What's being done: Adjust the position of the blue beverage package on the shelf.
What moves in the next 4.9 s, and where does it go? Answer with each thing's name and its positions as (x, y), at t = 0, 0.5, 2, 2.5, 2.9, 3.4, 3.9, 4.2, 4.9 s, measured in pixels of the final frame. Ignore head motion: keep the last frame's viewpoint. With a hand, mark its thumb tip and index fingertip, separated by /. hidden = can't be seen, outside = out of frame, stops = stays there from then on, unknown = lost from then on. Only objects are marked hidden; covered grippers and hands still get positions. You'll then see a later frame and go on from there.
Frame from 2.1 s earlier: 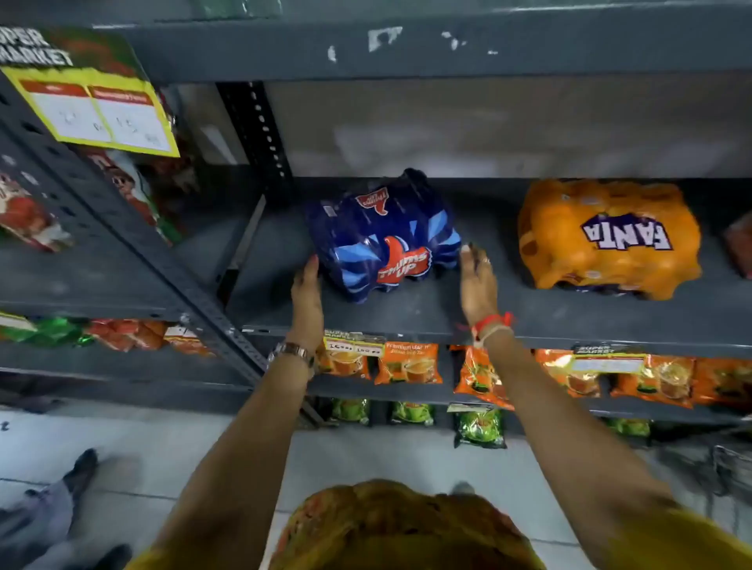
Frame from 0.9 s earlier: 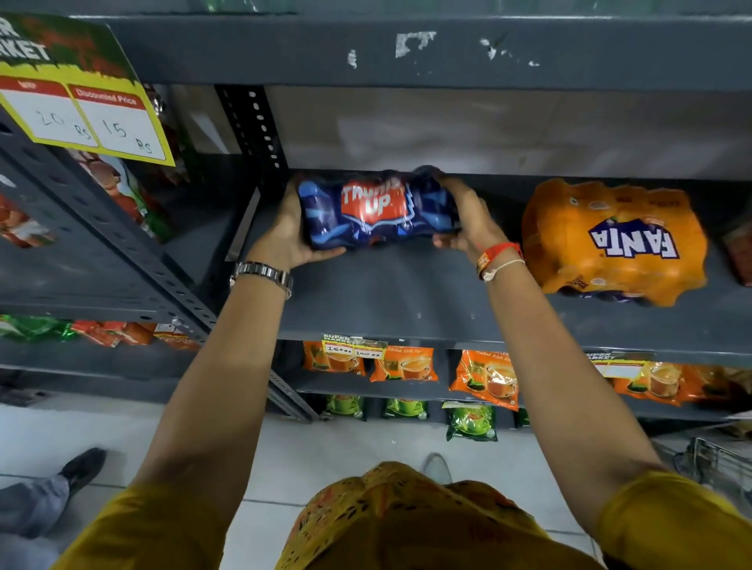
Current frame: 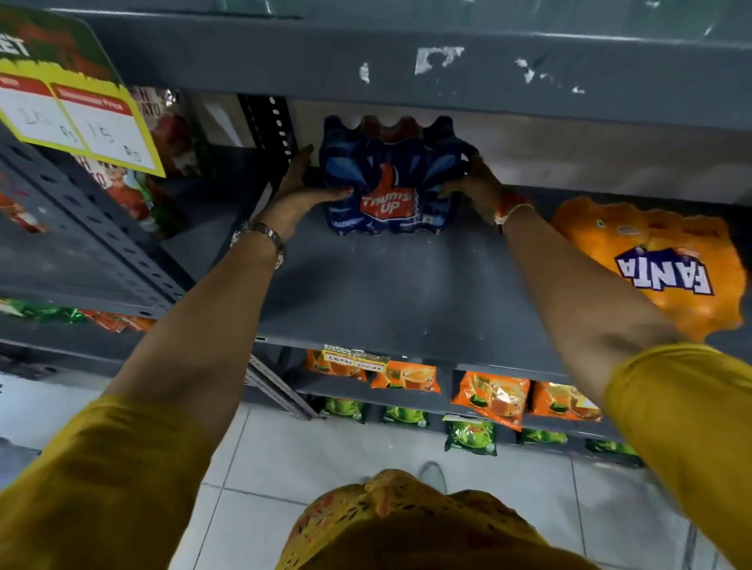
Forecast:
blue Thums Up multipack: (391, 176) (394, 178) (372, 200) (374, 200) (372, 200) (372, 206) (368, 215) (364, 234) (342, 219)
left hand: (352, 193)/(315, 153) (343, 178)/(331, 170) (326, 204)/(321, 167) (332, 195)/(326, 167) (330, 188)/(321, 164) (327, 188)/(317, 167) (315, 189)/(290, 191) (331, 199)/(324, 207) (324, 228)/(339, 178)
right hand: (440, 199)/(452, 153) (422, 181)/(422, 152) (439, 203)/(457, 161) (415, 221)/(437, 162) (412, 224)/(436, 164) (410, 232)/(435, 173) (397, 271)/(445, 203) (386, 308)/(419, 242) (373, 272)/(408, 228)

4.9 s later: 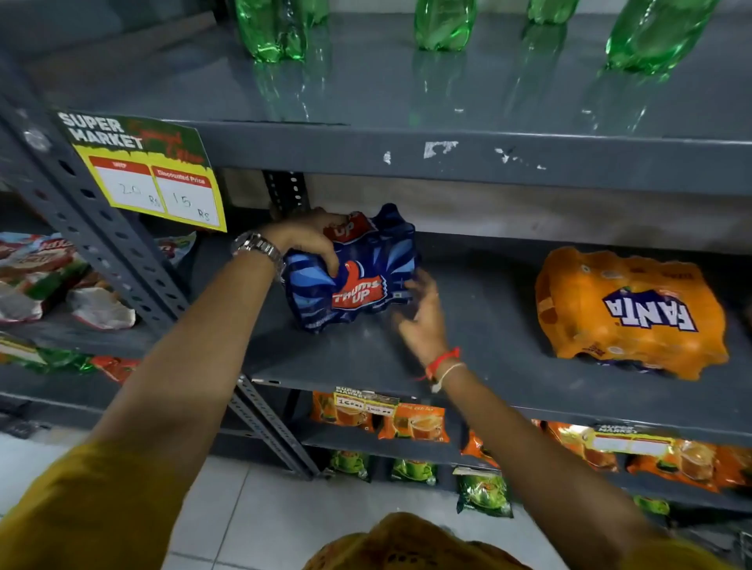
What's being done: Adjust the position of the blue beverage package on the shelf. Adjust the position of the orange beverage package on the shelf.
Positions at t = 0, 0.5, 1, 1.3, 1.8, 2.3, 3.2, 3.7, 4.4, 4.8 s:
blue Thums Up multipack: (351, 269) (350, 266) (352, 294) (350, 311) (348, 315) (344, 320) stops
orange Fanta multipack: (632, 311) (632, 311) (632, 311) (632, 311) (632, 311) (632, 311) (632, 312) (619, 311) (658, 306) (655, 311)
left hand: (338, 277)/(351, 234) (312, 268)/(298, 248) (300, 286)/(309, 283) (292, 300)/(298, 289) (290, 309)/(302, 305) (285, 313)/(281, 303) (586, 347)/(563, 300) (551, 355)/(579, 301) (608, 327)/(621, 267) (631, 318)/(600, 269)
right hand: (382, 316)/(412, 276) (407, 216)/(381, 238) (419, 261)/(403, 268) (421, 282)/(403, 286) (421, 291)/(405, 293) (422, 298)/(408, 293) (725, 381)/(736, 344) (678, 376)/(670, 321) (741, 303)/(716, 254) outside/(716, 271)

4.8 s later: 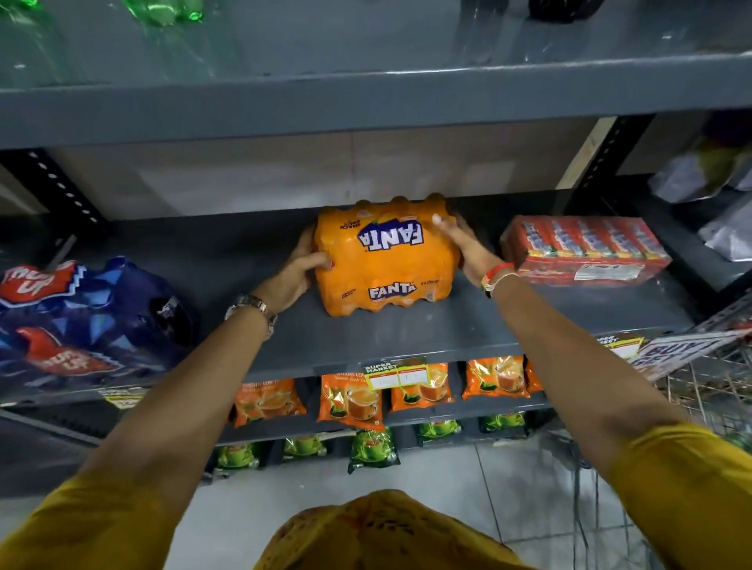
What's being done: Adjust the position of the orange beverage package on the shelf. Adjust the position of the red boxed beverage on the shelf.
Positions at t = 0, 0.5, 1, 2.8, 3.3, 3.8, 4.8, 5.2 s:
orange Fanta multipack: (387, 255) (387, 255) (386, 269) hidden hidden (360, 301) (348, 303) (348, 303)
red Maaza carton pack: (585, 249) (585, 249) (585, 249) (585, 249) (585, 249) (585, 249) (585, 249) (535, 253)
left hand: (340, 266)/(335, 225) (349, 259)/(333, 224) (345, 273)/(324, 236) unknown
right hand: (422, 218)/(443, 210) (416, 248)/(435, 216) (415, 262)/(437, 225) unknown

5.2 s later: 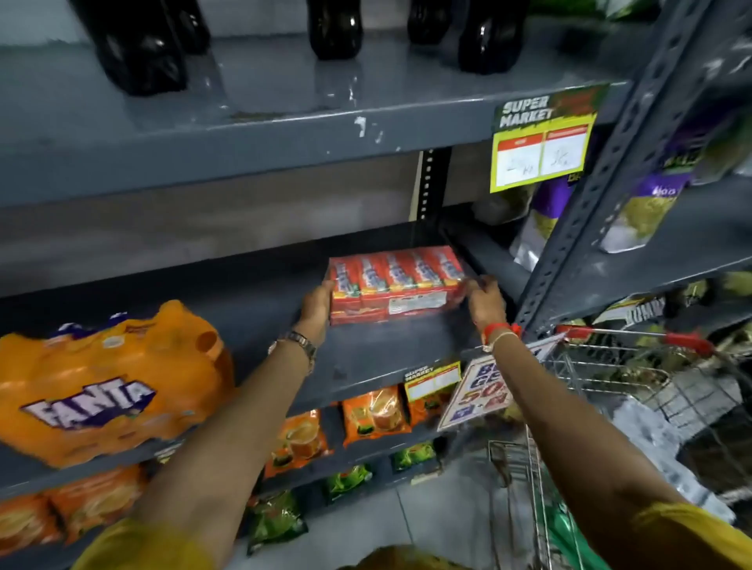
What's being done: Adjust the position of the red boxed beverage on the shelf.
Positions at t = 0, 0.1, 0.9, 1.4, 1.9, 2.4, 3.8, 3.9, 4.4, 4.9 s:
left hand: (337, 281)/(347, 289) (342, 273)/(355, 284) (333, 287)/(342, 287) (338, 278)/(341, 273) (337, 284)/(334, 280) (332, 276)/(323, 285) (371, 284)/(334, 269) (369, 284)/(339, 271) (366, 277)/(331, 259) (333, 277)/(349, 289)
right hand: (461, 280)/(471, 282) (455, 272)/(459, 283) (470, 265)/(463, 268) (456, 245)/(459, 250) (447, 243)/(449, 242) (451, 249)/(451, 248) (454, 305)/(450, 292) (455, 285)/(460, 275) (456, 256)/(448, 261) (458, 268)/(451, 269)

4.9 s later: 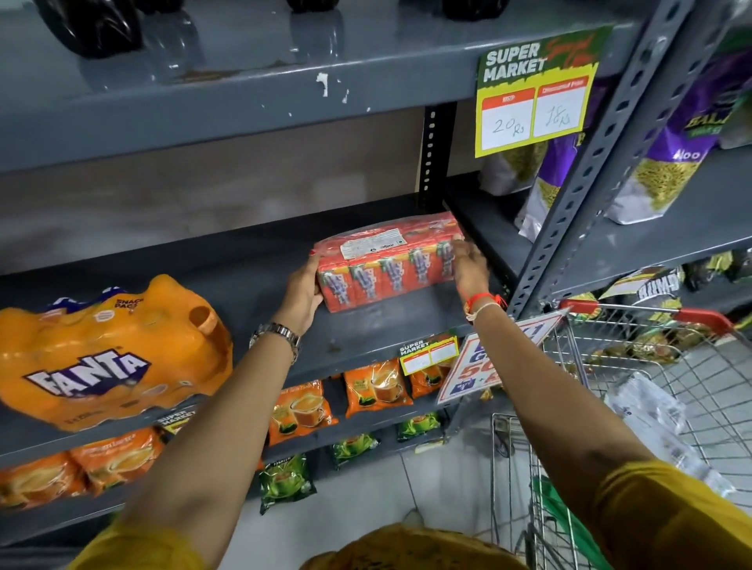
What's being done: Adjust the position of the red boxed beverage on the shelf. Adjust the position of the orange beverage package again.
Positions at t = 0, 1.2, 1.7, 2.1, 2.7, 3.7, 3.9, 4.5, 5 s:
red Maaza carton pack: (389, 261) (408, 286) (412, 295) stops
left hand: (324, 252)/(341, 264) (333, 284)/(347, 294) (334, 294)/(349, 302) (335, 296)/(348, 305) (335, 303)/(355, 302) (225, 412)/(233, 395) (40, 456)/(34, 442) outside/(13, 356) outside/(17, 357)
right hand: (455, 242)/(449, 244) (479, 266)/(475, 268) (485, 272)/(477, 275) (485, 275)/(477, 278) (486, 269)/(470, 276) (388, 362)/(381, 365) (250, 365)/(252, 351) (164, 322)/(189, 314) (173, 328)/(201, 317)

